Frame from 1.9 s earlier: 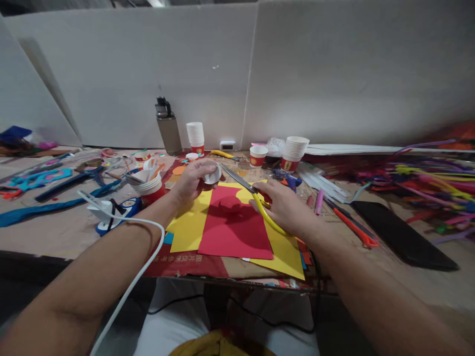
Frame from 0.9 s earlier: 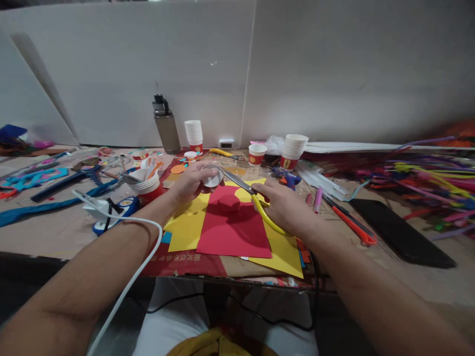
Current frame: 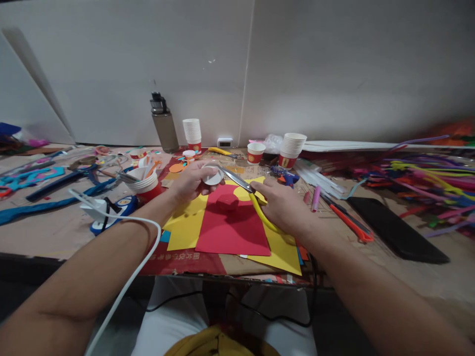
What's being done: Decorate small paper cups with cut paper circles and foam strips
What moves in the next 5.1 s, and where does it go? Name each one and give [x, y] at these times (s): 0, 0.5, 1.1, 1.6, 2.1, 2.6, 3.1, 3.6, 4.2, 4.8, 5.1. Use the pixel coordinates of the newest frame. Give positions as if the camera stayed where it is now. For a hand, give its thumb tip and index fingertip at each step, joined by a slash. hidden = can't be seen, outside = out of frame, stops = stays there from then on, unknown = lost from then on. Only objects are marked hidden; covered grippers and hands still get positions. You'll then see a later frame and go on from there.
scissors with yellow and red handles: [251, 191] [251, 189] [252, 190] [252, 190] [255, 190] [244, 208] [237, 225] stops
white round paper cup bottom: [213, 176] [212, 176] [212, 176] [213, 176] [218, 176] [203, 161] [218, 170] [230, 183] [231, 178] [231, 178] [235, 171]
left hand: [221, 171]/[220, 174] [221, 170]/[220, 174] [220, 171]/[220, 172] [221, 172]/[219, 175] [221, 170]/[223, 174] [209, 159]/[204, 157] [223, 166]/[221, 170] [234, 183]/[235, 189] [234, 180]/[229, 178] [234, 183]/[234, 179] [231, 172]/[230, 172]
right hand: [256, 198]/[249, 190] [258, 197]/[251, 186] [255, 198]/[253, 191] [257, 198]/[254, 193] [256, 197]/[252, 197] [249, 214]/[245, 208] [237, 186]/[234, 177] [239, 181]/[237, 189] [233, 185]/[236, 185] [237, 174]/[235, 180] [239, 173]/[239, 179]

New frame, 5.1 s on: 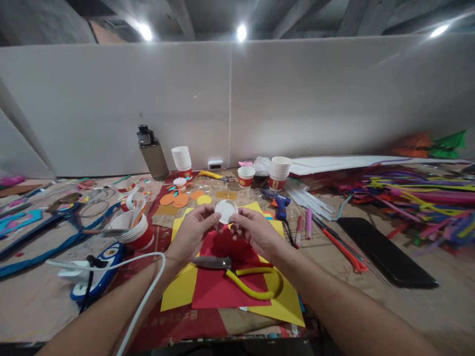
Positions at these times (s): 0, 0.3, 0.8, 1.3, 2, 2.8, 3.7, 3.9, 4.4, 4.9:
white round paper cup bottom: [226, 212] [227, 212] [228, 213] [226, 217] [218, 206] [230, 224] [224, 217] [225, 217] [216, 205] [219, 208]
left hand: [222, 215]/[221, 212] [222, 214]/[222, 214] [225, 219]/[224, 215] [221, 213]/[222, 218] [211, 205]/[209, 208] [230, 225]/[229, 221] [223, 217]/[221, 217] [222, 215]/[222, 218] [209, 204]/[209, 206] [214, 209]/[210, 209]
right hand: [230, 215]/[230, 218] [234, 208]/[232, 217] [233, 214]/[229, 213] [233, 214]/[230, 218] [242, 202]/[236, 206] [228, 221]/[227, 215] [227, 224]/[224, 217] [228, 221]/[226, 217] [242, 206]/[240, 203] [234, 232]/[235, 220]

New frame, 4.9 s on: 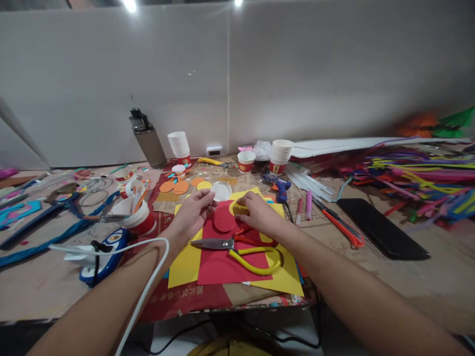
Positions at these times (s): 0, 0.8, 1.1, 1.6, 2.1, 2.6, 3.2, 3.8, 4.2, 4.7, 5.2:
white round paper cup bottom: [220, 192] [211, 192] [212, 197] [215, 206] [215, 206] [215, 206] [215, 206] [210, 197] [210, 195] [212, 199] [214, 196]
yellow paper circle: [204, 186] [204, 186] [204, 186] [204, 186] [201, 187] [204, 177] [222, 188] [232, 187] [227, 191] [225, 194] [223, 197]
left hand: [215, 193]/[211, 193] [208, 191]/[202, 189] [209, 195]/[205, 194] [208, 195]/[205, 197] [187, 182]/[183, 186] [191, 182]/[188, 185] [214, 191]/[212, 197] [204, 195]/[202, 196] [210, 195]/[207, 190] [214, 196]/[210, 197] [217, 195]/[219, 193]
right hand: [236, 216]/[237, 204] [235, 216]/[236, 202] [238, 210]/[237, 201] [236, 204]/[233, 197] [201, 186]/[204, 182] [207, 177]/[207, 174] [227, 190]/[231, 191] [237, 186]/[241, 188] [232, 190]/[238, 192] [231, 193]/[235, 195] [228, 197]/[230, 198]

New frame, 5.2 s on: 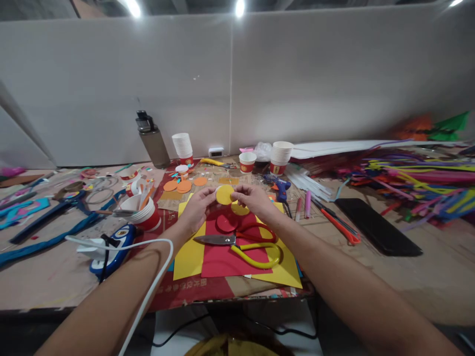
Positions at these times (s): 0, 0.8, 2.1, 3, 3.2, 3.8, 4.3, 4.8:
red round paper cup piece: [226, 221] [226, 221] [216, 192] [218, 192] stops
left hand: [221, 193]/[222, 191] [211, 195]/[207, 187] [212, 186]/[221, 184] [221, 190]/[227, 188] [227, 196]/[228, 188] [222, 192]/[221, 187] [225, 196]/[225, 188] [228, 202]/[227, 188]
right hand: [231, 195]/[232, 196] [236, 188]/[241, 189] [235, 186]/[238, 186] [230, 193]/[234, 197] [230, 195]/[234, 199] [230, 192]/[233, 193] [230, 199]/[232, 200] [230, 199]/[234, 200]

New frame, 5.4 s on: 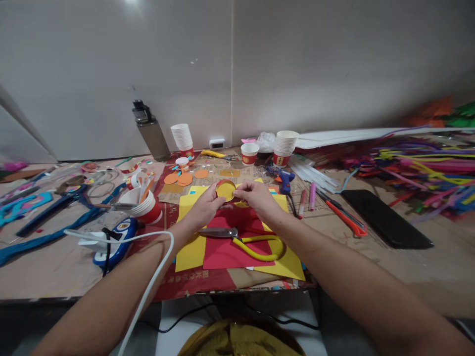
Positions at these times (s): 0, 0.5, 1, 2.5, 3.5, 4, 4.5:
yellow paper circle: [226, 191] [223, 189] [224, 183] [248, 189] hidden hidden hidden
red round paper cup piece: [225, 188] [223, 187] [223, 183] [230, 208] [227, 212] stops
red and white paper cup: [249, 153] [249, 153] [249, 153] [249, 153] [232, 158] [217, 183] [227, 195]
left hand: [230, 198]/[232, 185] [228, 194]/[228, 182] [223, 191]/[225, 169] [230, 204]/[232, 190] [219, 187]/[213, 168] [228, 192]/[218, 172] [233, 198]/[230, 178]
right hand: [233, 193]/[237, 194] [231, 192]/[236, 193] [231, 188]/[235, 191] [252, 186]/[253, 188] [239, 169]/[236, 167] [238, 189]/[229, 179] [236, 192]/[230, 188]

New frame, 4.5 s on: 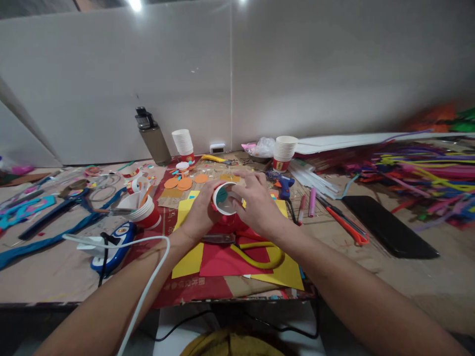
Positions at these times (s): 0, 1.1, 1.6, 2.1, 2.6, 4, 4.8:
red and white paper cup: [224, 201] [226, 203] [223, 199] [222, 192] [222, 192] [226, 198] [218, 188]
teal foam strip: hidden hidden [225, 199] [246, 181] [259, 211] hidden [259, 212]
teal foam strip: hidden hidden hidden hidden hidden [230, 192] [255, 196]
left hand: [230, 204]/[227, 184] [230, 208]/[230, 186] [230, 205]/[226, 184] [226, 203]/[221, 184] [228, 203]/[221, 182] [228, 206]/[225, 186] [227, 200]/[216, 182]
right hand: [233, 197]/[227, 193] [231, 193]/[227, 192] [232, 188]/[227, 193] [254, 183]/[255, 184] [267, 205]/[263, 207] [239, 191]/[234, 192] [264, 197]/[260, 199]

